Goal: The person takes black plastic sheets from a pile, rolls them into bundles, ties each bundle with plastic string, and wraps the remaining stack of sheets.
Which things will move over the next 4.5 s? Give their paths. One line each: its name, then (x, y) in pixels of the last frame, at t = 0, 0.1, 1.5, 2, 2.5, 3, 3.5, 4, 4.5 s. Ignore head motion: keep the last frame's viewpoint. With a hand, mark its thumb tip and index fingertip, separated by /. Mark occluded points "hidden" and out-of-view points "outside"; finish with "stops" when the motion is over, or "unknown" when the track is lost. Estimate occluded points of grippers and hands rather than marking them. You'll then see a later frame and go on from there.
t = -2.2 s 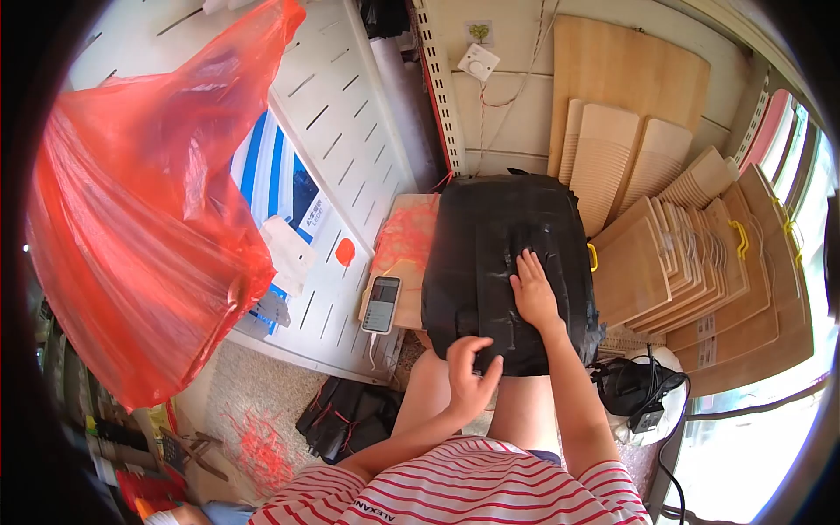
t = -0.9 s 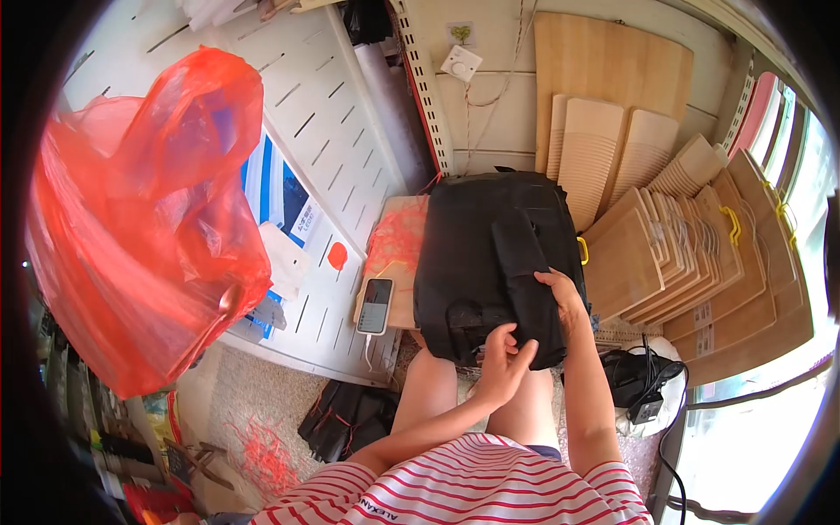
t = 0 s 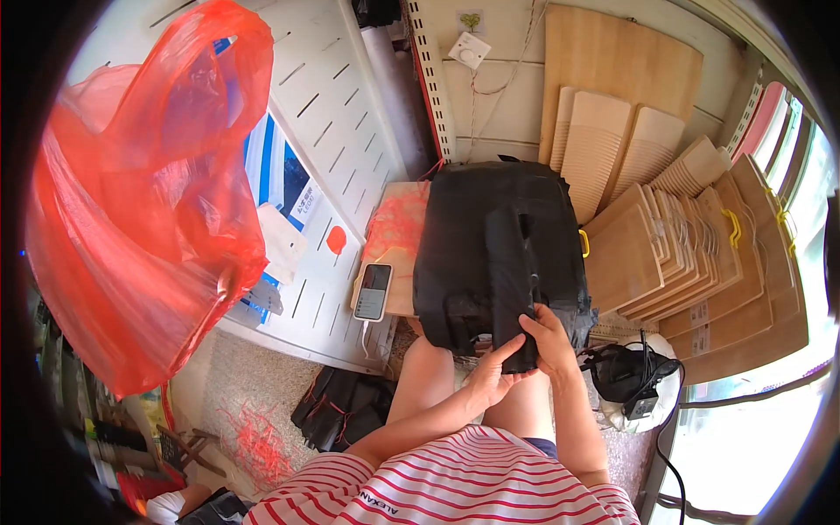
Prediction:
black plastic sheet bundle: (512, 289) (509, 294) (506, 317) (519, 332) (523, 332) (554, 330) (534, 327) (525, 284) (525, 292)
red plastic string: hidden hidden hidden hidden (376, 234) (465, 226) (570, 313) (497, 290) (519, 263)
left hand: (518, 339)/(524, 335) (518, 346)/(521, 340) (496, 388)/(491, 368) (401, 284)/(398, 284) (377, 251)/(378, 251) (455, 251)/(459, 252) (511, 328)/(516, 327) (478, 291)/(470, 292) (529, 264)/(521, 262)
right hand: (521, 316)/(519, 306) (520, 322)/(512, 317) (514, 326)/(524, 350) (533, 344)/(541, 359) (535, 346)/(535, 352) (565, 342)/(562, 350) (553, 334)/(545, 323) (549, 270)/(556, 261) (517, 276)/(514, 274)

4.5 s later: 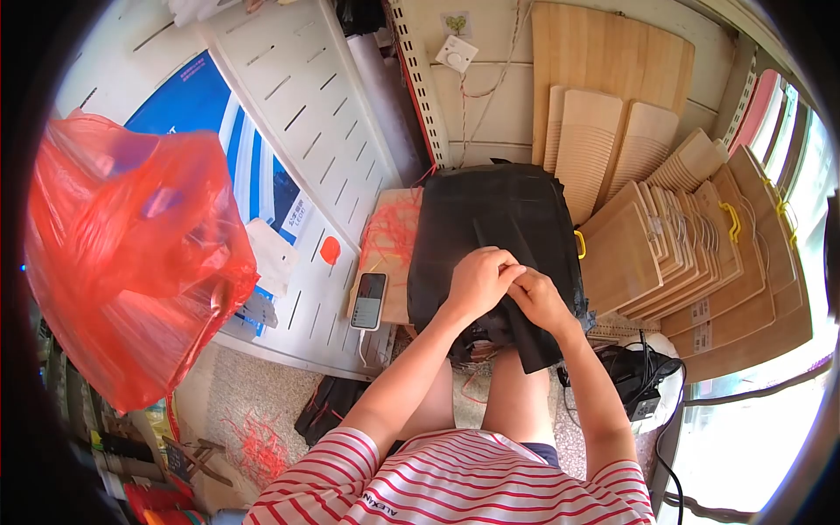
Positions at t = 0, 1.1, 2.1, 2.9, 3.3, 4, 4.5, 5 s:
red plastic string: (511, 269) (500, 286) (517, 277) (521, 277) (515, 277) (519, 279) stops
left hand: (520, 270)/(512, 268) (475, 287)/(476, 283) (519, 289)/(517, 265) (511, 279)/(507, 277) (509, 282)/(508, 280) stops
right hand: (509, 282)/(506, 280) (519, 275)/(527, 274) (529, 272)/(519, 271) (534, 262)/(533, 270) (521, 283)/(520, 278) (526, 285)/(524, 281) (533, 283)/(531, 284) (528, 292)/(527, 290)

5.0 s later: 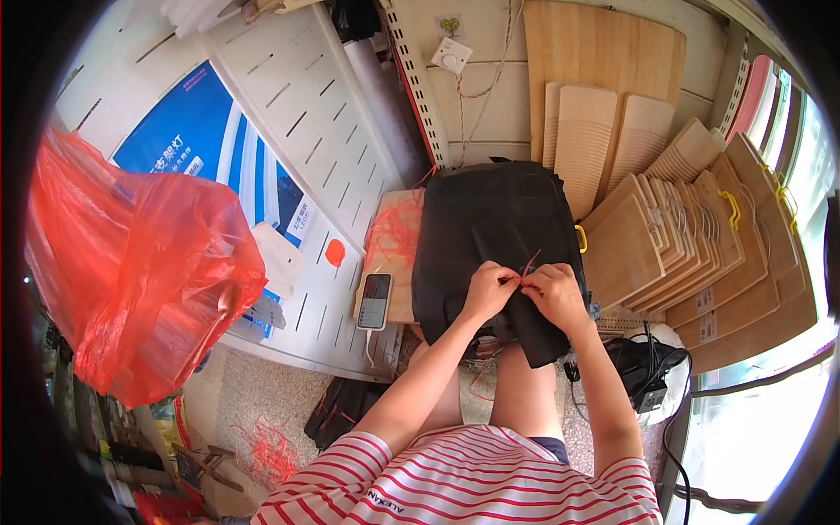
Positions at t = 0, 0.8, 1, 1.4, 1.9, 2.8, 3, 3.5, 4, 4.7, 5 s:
black plastic sheet bundle: (521, 298) (515, 292) (503, 309) (476, 363) (355, 400) (334, 405) stops
red plastic string: (524, 276) (514, 284) (500, 298) (462, 382) (351, 408) hidden hidden hidden hidden hidden hidden
black plastic sheet bundle: hidden hidden hidden hidden (524, 265) (524, 265) (524, 265) (502, 252) (499, 261) (494, 245) (492, 246)
left hand: (516, 280)/(516, 276) (503, 309)/(500, 319) (495, 329)/(492, 329) (451, 411)/(449, 380) (348, 415)/(345, 406) (387, 359)/(380, 341) (389, 358)/(382, 341) (420, 323)/(414, 316) (417, 322)/(419, 313) (474, 263)/(477, 260) (428, 306)/(440, 298)
right hand: (530, 286)/(529, 284) (526, 310)/(547, 300) (505, 335)/(517, 331) (491, 351)/(482, 342) (614, 470)/outside (622, 441)/(656, 495) (631, 383)/(691, 398) (568, 313)/(580, 306) (579, 320)/(576, 329) (531, 269)/(534, 272) (578, 297)/(573, 288)

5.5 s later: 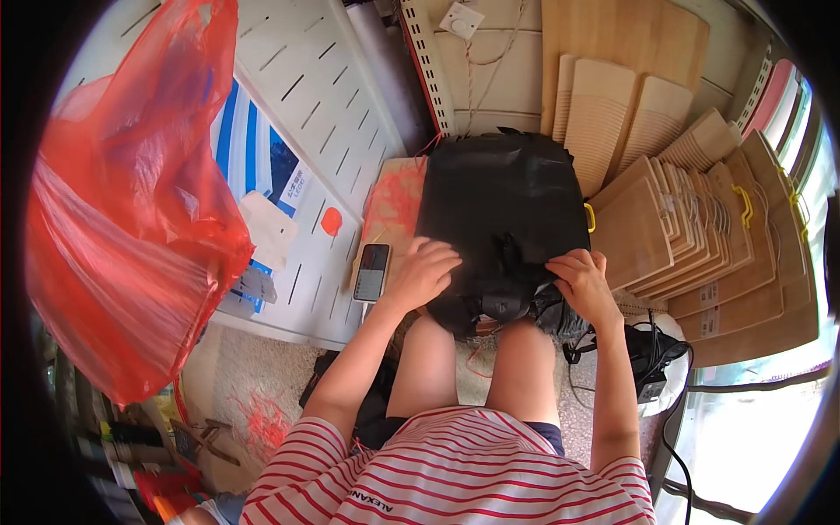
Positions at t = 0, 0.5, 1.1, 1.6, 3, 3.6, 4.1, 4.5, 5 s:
black plastic sheet bundle: (503, 218) (504, 223) (504, 220) (504, 227) (498, 233) (515, 229) (537, 229) (540, 244) (541, 243)
left hand: (446, 273)/(458, 262) (455, 271)/(452, 259) (461, 270)/(454, 278) (470, 289)/(466, 298) (458, 286)/(451, 280) (479, 279)/(476, 272) (530, 296)/(529, 261) (556, 334)/(553, 289) (544, 327)/(538, 277)
right hand: (563, 279)/(553, 266) (571, 267)/(569, 259) (557, 260)/(566, 248) (532, 286)/(544, 273) (511, 233)/(532, 205) (504, 222)/(506, 217) (549, 230)/(557, 214) (558, 229)/(573, 222) (554, 228)/(562, 206)

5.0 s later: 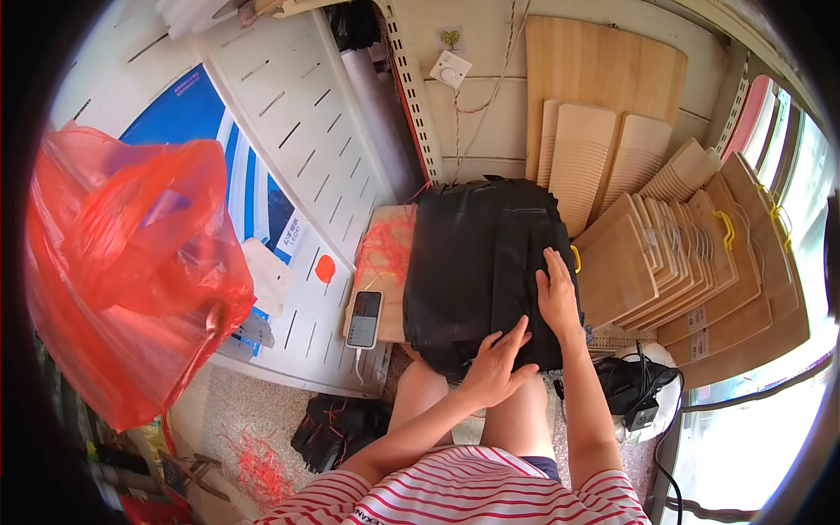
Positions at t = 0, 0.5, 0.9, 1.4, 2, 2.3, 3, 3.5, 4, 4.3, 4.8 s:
black plastic sheet bundle: (529, 289) (528, 294) (530, 295) (543, 296) (521, 335) (522, 331) (521, 319) (504, 335) (481, 378) (497, 377) (539, 368)
left hand: (534, 367)/(527, 321) (503, 343)/(503, 344) (513, 353)/(509, 321) (542, 363)/(540, 327) (486, 332)/(486, 294) (492, 304)/(476, 301) (494, 287)/(479, 284) (480, 305)/(466, 291) (462, 351)/(459, 339) (448, 323)/(452, 316) (389, 300)/(390, 297)
right hand: (540, 273)/(547, 251) (523, 277)/(533, 261) (534, 274)/(542, 264) (527, 292)/(539, 271) (523, 337)/(509, 325) (545, 340)/(537, 314) (563, 315)/(565, 294) (534, 345)/(532, 325) (507, 401)/(504, 388) (517, 381)/(515, 362) (554, 377)/(556, 361)

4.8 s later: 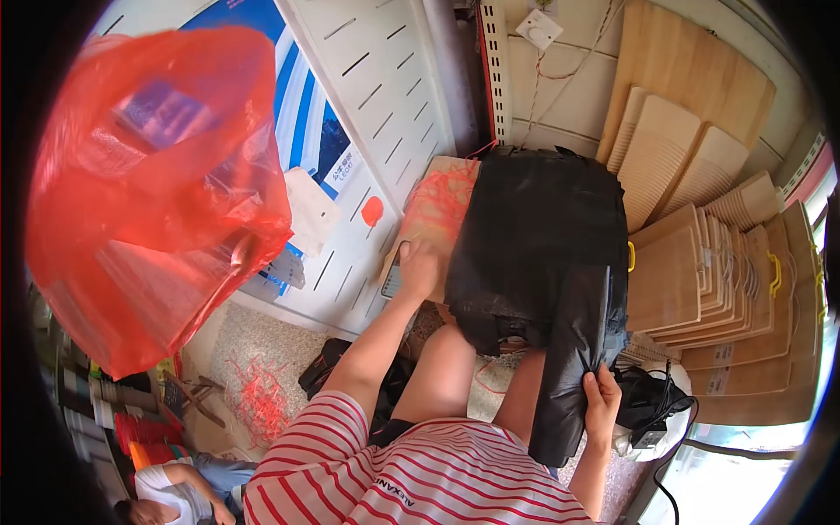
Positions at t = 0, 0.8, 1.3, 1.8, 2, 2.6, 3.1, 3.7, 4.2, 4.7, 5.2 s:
black plastic sheet bundle: (575, 364) (576, 319) (572, 299) (580, 318) (580, 318) (580, 318) (580, 318) (580, 318) (580, 318) (580, 318) (576, 330)
red plastic string: (423, 240) (508, 330) (541, 303) (577, 280) (566, 288) (567, 286) (552, 300) (554, 298) (557, 295) (559, 301) (552, 311)
left hand: (435, 255)/(437, 253) (469, 339)/(471, 339) (511, 300)/(511, 302) (577, 270)/(575, 268) (550, 247)/(560, 244) (561, 281)/(563, 282) (536, 301)/(533, 300) (555, 278)/(552, 259) (554, 295)/(553, 271) (548, 292)/(549, 289) (536, 309)/(528, 295)
right hand: (587, 377)/(592, 361) (588, 326)/(582, 304) (588, 279)/(594, 269) (562, 289)/(558, 282) (576, 284)/(565, 277) (579, 286)/(588, 286) (561, 286)/(571, 289) (564, 298)/(563, 297) (566, 300)/(568, 295) (573, 306)/(579, 306) (566, 322)/(587, 317)

